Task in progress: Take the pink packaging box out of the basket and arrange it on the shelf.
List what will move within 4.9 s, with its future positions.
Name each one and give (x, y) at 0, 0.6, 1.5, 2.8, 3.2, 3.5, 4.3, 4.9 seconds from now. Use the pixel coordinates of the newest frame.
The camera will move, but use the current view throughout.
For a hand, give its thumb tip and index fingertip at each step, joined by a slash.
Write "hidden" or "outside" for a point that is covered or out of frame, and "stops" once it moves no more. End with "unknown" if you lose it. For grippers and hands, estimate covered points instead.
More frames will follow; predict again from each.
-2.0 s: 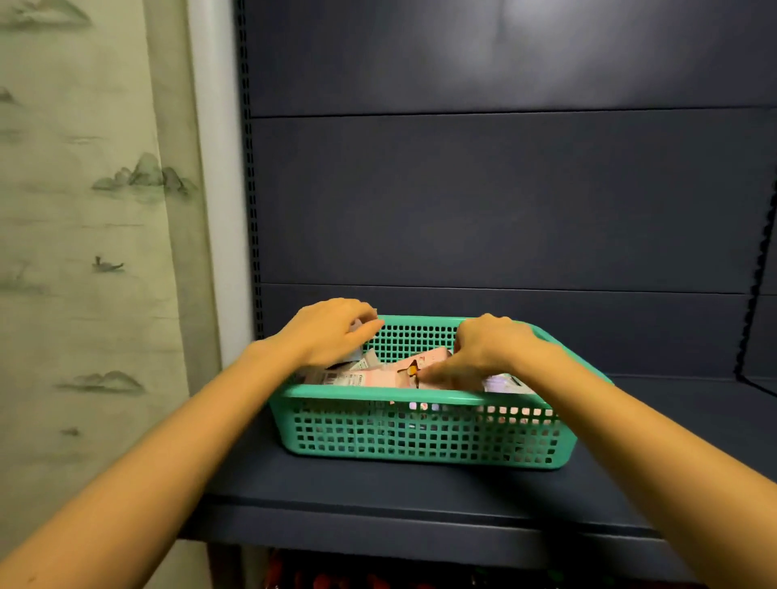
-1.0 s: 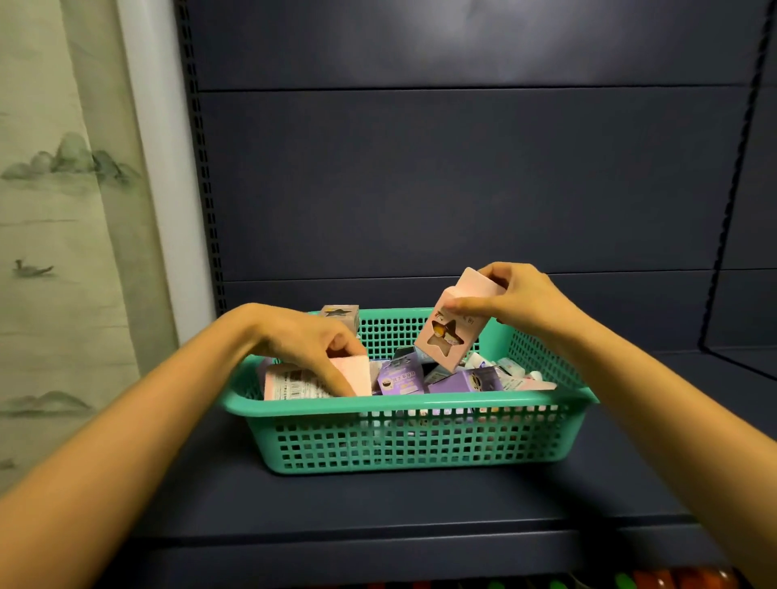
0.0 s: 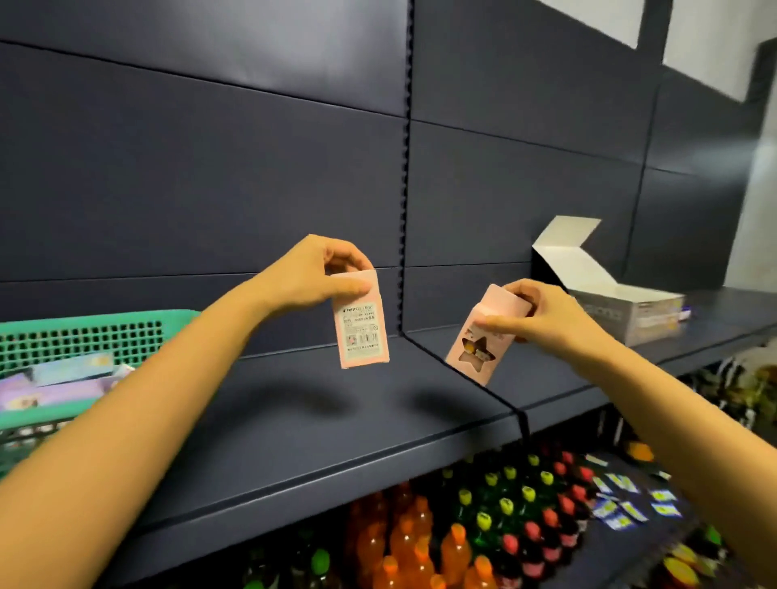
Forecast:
pink packaging box: (484, 340) (584, 332) (475, 325) hidden hidden hidden hidden hidden
pink packaging box: (361, 322) (500, 326) (455, 330) stops
purple packaging box: (52, 400) (52, 400) (52, 400) (52, 400) (52, 400) (52, 400) (79, 318) (165, 290)
purple packaging box: outside outside outside outside outside outside outside (47, 319)
left hand: (366, 283)/(372, 278) (504, 302)/(503, 300) (438, 309)/(437, 311) outside outside outside (35, 388)/outside (55, 331)/(69, 282)
right hand: (475, 316)/(487, 298) (571, 315)/(576, 299) (469, 311)/(467, 304) (127, 367)/(105, 358) (63, 365)/(44, 354) (88, 397)/(62, 381) (71, 302)/(81, 293) (162, 265)/(181, 256)

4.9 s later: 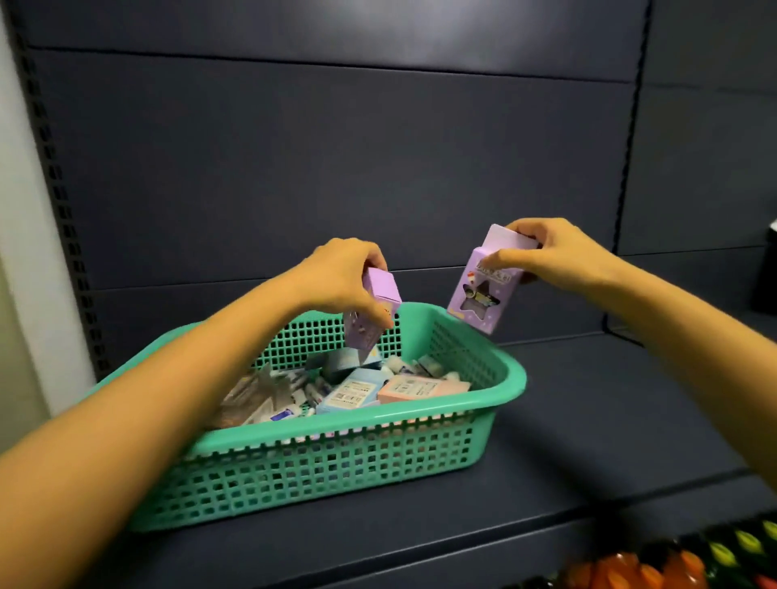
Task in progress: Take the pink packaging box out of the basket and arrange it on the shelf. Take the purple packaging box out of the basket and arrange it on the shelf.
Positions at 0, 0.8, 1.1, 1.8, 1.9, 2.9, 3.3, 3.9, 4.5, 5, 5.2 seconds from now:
purple packaging box: (488, 284) outside outside (768, 353) stops
purple packaging box: (371, 311) outside outside (733, 363) stops
brown packaging box: (232, 332) (232, 332) (232, 332) (232, 332) (232, 332) (232, 332) (232, 332) (235, 339) (288, 294) (435, 280) (546, 287)
blue packaging box: (195, 370) (195, 370) (195, 370) (195, 370) (195, 370) (195, 370) (195, 370) (195, 370) (224, 362) (302, 300) (405, 292)
left hand: (396, 323)/(389, 276) outside outside (688, 307)/(671, 288) (681, 302)/(660, 281) (523, 432)/(450, 383) (278, 456)/(224, 423) (152, 335)/(135, 321) (237, 380)/(206, 355) (323, 318)/(307, 281) (427, 314)/(415, 270)
right hand: (482, 259)/(485, 250) outside outside (751, 318)/(729, 311) (752, 305)/(725, 298) (556, 356)/(504, 337) (358, 361)/(337, 352) (212, 311)/(255, 327) (260, 289)/(277, 289) (410, 272)/(416, 278) (514, 280)/(518, 287)

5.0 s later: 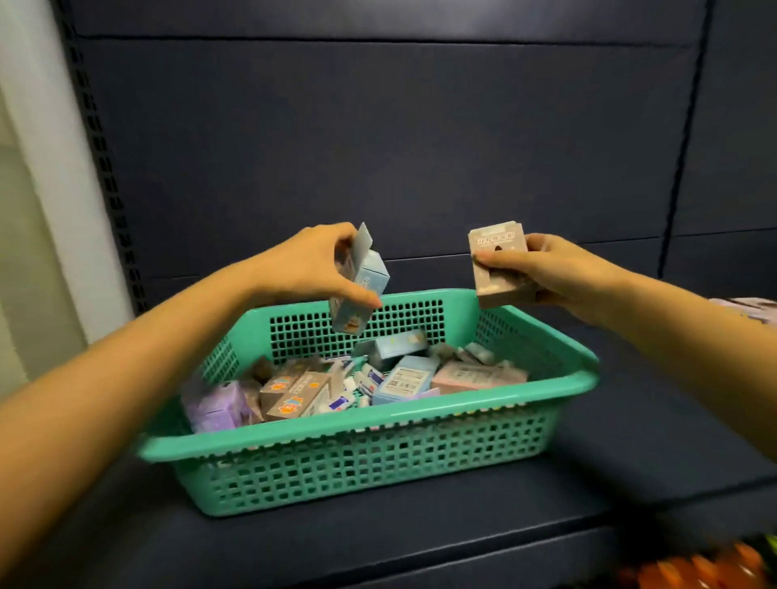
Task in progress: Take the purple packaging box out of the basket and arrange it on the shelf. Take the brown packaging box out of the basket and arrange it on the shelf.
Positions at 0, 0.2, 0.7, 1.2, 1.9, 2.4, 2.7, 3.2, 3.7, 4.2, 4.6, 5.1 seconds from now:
brown packaging box: (501, 264) (622, 269) outside outside outside outside outside stops
blue packaging box: (359, 287) (471, 277) outside outside outside stops
left hand: (384, 304)/(364, 267) (495, 299)/(478, 254) outside outside outside (731, 280)/(709, 268) (723, 285)/(688, 266) (733, 369)/(674, 332) (573, 554)/(458, 495) (280, 377)/(231, 347) (256, 331)/(234, 322) (273, 335)/(262, 335)
right hand: (472, 256)/(477, 262) (588, 262)/(590, 269) outside outside outside outside (776, 252)/(743, 245) (709, 311)/(653, 290) (536, 366)/(477, 352) (351, 334)/(344, 332) (298, 349)/(347, 363) (293, 385)/(329, 391)

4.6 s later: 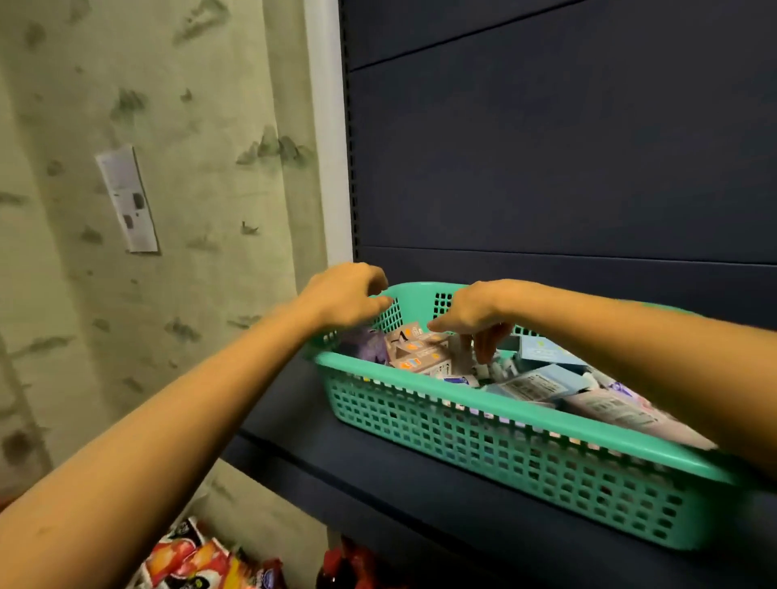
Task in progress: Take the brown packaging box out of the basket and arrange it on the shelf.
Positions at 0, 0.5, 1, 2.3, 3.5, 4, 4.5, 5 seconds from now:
brown packaging box: (415, 345) (415, 345) (415, 345) outside hidden hidden hidden hidden
left hand: (393, 295)/(386, 286) (416, 304)/(413, 303) (427, 318)/(397, 321) unknown
right hand: (426, 320)/(466, 347) (420, 351)/(443, 366) (433, 325)/(446, 344) unknown

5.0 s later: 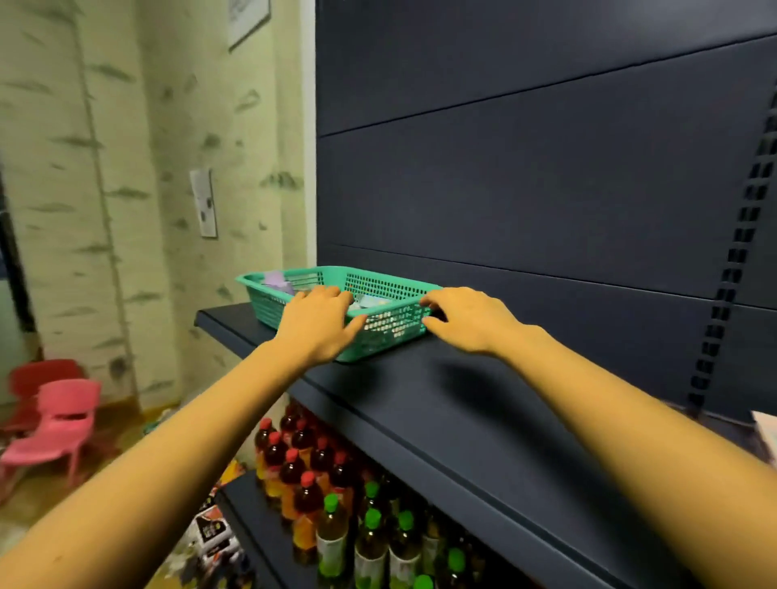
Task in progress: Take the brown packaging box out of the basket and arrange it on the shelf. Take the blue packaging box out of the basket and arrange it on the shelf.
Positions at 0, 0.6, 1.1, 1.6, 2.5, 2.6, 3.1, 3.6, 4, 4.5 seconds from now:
blue packaging box: (369, 303) (369, 303) (369, 303) (364, 296) (403, 274) (414, 278) (574, 400) outside outside outside
blue packaging box: (355, 316) (355, 316) (355, 316) (355, 316) (356, 270) (359, 256) (455, 288) (724, 420) outside outside
left hand: (365, 310)/(348, 299) (241, 282)/(236, 276) (282, 258)/(280, 254) (325, 269)/(328, 268) (346, 281)/(346, 270) (353, 269)/(347, 254) (451, 315)/(448, 283) (757, 465)/(693, 393) outside outside
right hand: (422, 312)/(416, 294) (314, 278)/(317, 277) (361, 288)/(377, 286) (359, 297)/(372, 292) (391, 263)/(414, 261) (402, 267)/(424, 265) (567, 377)/(574, 373) outside outside outside

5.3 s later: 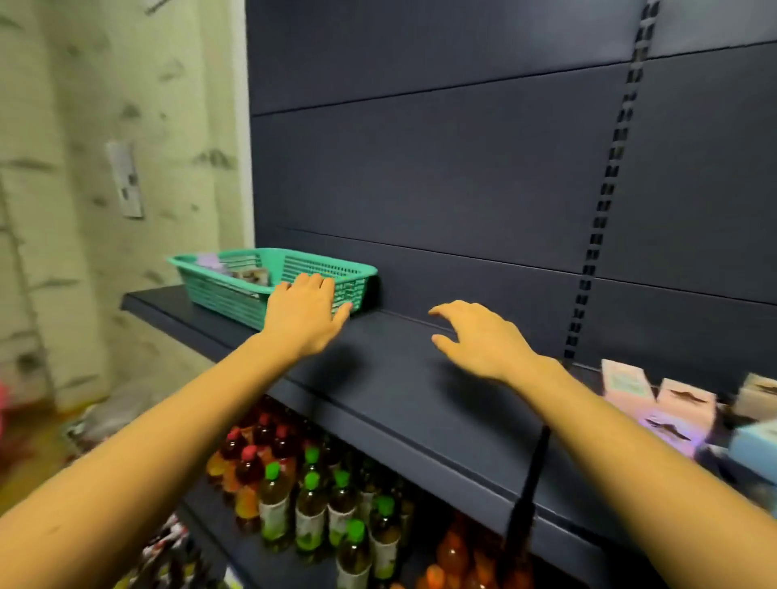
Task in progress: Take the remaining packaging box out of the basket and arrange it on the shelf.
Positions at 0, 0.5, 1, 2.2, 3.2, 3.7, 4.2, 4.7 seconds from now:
purple packaging box: (210, 262) (210, 262) (210, 262) (210, 234) (280, 234) (439, 323) (625, 366) (655, 377)
brown packaging box: (251, 276) (251, 276) (251, 276) (241, 283) (315, 246) (516, 381) outside outside
left hand: (350, 300)/(326, 290) (194, 286)/(185, 274) (169, 255)/(167, 248) (208, 217)/(206, 214) (276, 207)/(271, 206) (429, 270)/(423, 273) (616, 306)/(621, 309) (656, 327)/(656, 333)
right hand: (433, 327)/(427, 298) (246, 278)/(256, 263) (220, 250)/(229, 248) (236, 263)/(252, 285) (304, 237)/(318, 229) (479, 351)/(544, 342) (743, 389)/outside outside

